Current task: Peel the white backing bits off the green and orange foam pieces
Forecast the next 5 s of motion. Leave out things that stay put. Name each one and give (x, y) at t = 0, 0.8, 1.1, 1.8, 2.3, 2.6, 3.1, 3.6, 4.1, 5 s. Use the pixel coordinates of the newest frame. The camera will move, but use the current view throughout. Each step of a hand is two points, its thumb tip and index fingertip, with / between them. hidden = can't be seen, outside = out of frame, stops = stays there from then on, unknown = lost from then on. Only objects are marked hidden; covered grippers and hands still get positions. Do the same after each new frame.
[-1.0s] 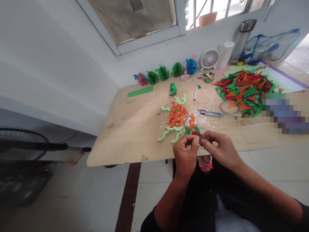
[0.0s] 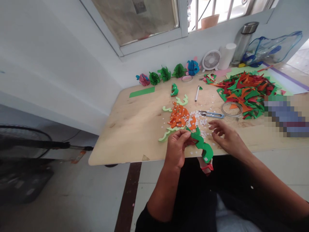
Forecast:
green and red layered wavy foam piece: (203, 146) (204, 136) (204, 137) (205, 134) (204, 132) (205, 131) (207, 126) (210, 123) (210, 125) (210, 128)
left hand: (192, 133)/(191, 136) (197, 128)/(197, 127) (199, 130)/(198, 130) (205, 136)/(203, 133) (203, 133)/(201, 131) (204, 134)/(203, 133) (206, 138)/(204, 137) (201, 137)/(201, 134) (203, 137)/(206, 136) (205, 138)/(205, 138)
right hand: (213, 133)/(211, 131) (204, 138)/(205, 143) (203, 140)/(204, 143) (204, 137)/(206, 140) (205, 136)/(204, 139) (206, 137)/(205, 139) (209, 133)/(208, 135) (208, 134)/(208, 139) (208, 136)/(207, 141) (208, 139)/(207, 143)

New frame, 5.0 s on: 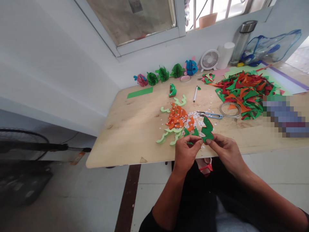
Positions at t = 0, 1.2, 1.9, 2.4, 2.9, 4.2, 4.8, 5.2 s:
green and red layered wavy foam piece: (208, 130) (205, 129) (205, 128) (203, 134) (204, 132) (205, 131) (202, 131) (205, 129)
left hand: (203, 141)/(203, 141) (197, 141)/(201, 143) (185, 134)/(188, 135) (199, 134)/(199, 132) (182, 130)/(186, 136) (201, 136)/(205, 133) (187, 128)/(188, 125) (171, 124)/(170, 122)
right hand: (206, 141)/(205, 146) (203, 139)/(203, 144) (203, 138)/(203, 146) (201, 144)/(203, 152) (203, 142)/(204, 151) (203, 141)/(201, 142) (203, 136)/(204, 139) (205, 136)/(207, 137)

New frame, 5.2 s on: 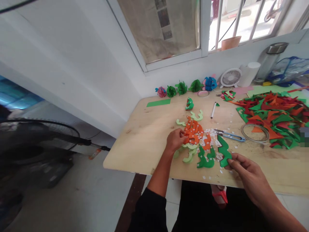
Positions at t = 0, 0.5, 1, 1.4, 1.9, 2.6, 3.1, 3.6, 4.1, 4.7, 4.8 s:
green and red layered wavy foam piece: (224, 151) (228, 150) (230, 150) (231, 148) (227, 149) (223, 154) (222, 155) (223, 154) (222, 155) stops
single green wavy foam piece: (209, 160) (209, 160) (213, 160) (211, 146) (212, 154) (223, 157) (222, 156) (222, 156) (222, 157) stops
left hand: (186, 138)/(185, 136) (198, 150)/(198, 148) (210, 158)/(210, 157) (205, 148)/(207, 151) (208, 149)/(203, 149) (220, 155)/(217, 154) (220, 154)/(215, 152) stops
right hand: (225, 160)/(226, 160) (231, 157)/(231, 159) (232, 159)/(231, 162) (234, 156)/(232, 159) (230, 157)/(229, 159) (225, 164)/(222, 166) (224, 164)/(221, 165) (225, 163)/(222, 164) (225, 164)/(221, 166) (223, 167)/(221, 166) (224, 167)/(221, 166)

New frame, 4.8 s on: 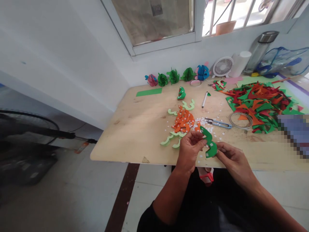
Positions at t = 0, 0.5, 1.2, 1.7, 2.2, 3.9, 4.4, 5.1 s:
green and red layered wavy foam piece: (210, 143) (209, 143) (208, 142) (209, 141) (208, 138) (217, 143) (209, 138) (211, 138)
single green wavy foam piece: (210, 144) (209, 144) (208, 142) (209, 142) (208, 138) hidden hidden hidden
left hand: (209, 141)/(203, 138) (210, 142)/(204, 140) (206, 139)/(205, 144) (208, 140)/(206, 141) (206, 134)/(204, 138) (211, 160)/(212, 154) (208, 156)/(204, 149) (202, 150)/(205, 148)
right hand: (211, 151)/(209, 151) (213, 150)/(209, 149) (211, 146)/(209, 149) (212, 145)/(209, 148) (209, 146)/(210, 146) (214, 156)/(210, 155) (207, 151)/(207, 156) (206, 151)/(204, 153)

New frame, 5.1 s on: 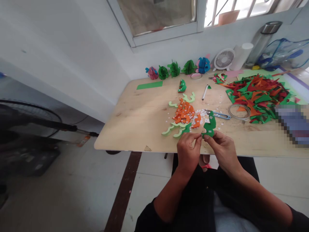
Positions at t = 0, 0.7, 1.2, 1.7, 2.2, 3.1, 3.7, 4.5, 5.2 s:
green and red layered wavy foam piece: (210, 126) (208, 126) (211, 125) (209, 126) (207, 130) (208, 139) (209, 143) stops
left hand: (201, 137)/(204, 136) (201, 136)/(203, 136) (196, 134)/(197, 132) (196, 126)/(197, 123) (211, 127)/(206, 120) (210, 126)/(207, 125) (209, 126)/(207, 127) (205, 131)/(208, 133) (206, 128)/(209, 130)
right hand: (205, 137)/(203, 139) (204, 136)/(201, 138) (208, 134)/(207, 140) (205, 136)/(206, 141) (210, 133)/(206, 133) (207, 130)/(208, 132) stops

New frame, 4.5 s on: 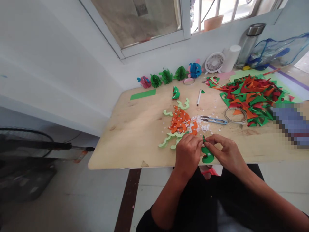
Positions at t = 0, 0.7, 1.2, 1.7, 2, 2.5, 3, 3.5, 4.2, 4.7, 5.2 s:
green and red layered wavy foam piece: (207, 153) (209, 155) (209, 156) (203, 140) (202, 139) (203, 141) (202, 138) (199, 138) stops
left hand: (202, 142)/(206, 143) (202, 139)/(206, 140) (205, 137)/(204, 142) (201, 137)/(202, 139) (199, 136)/(200, 140) (201, 138)/(202, 142) (200, 139)/(202, 141) (200, 140)/(202, 143) stops

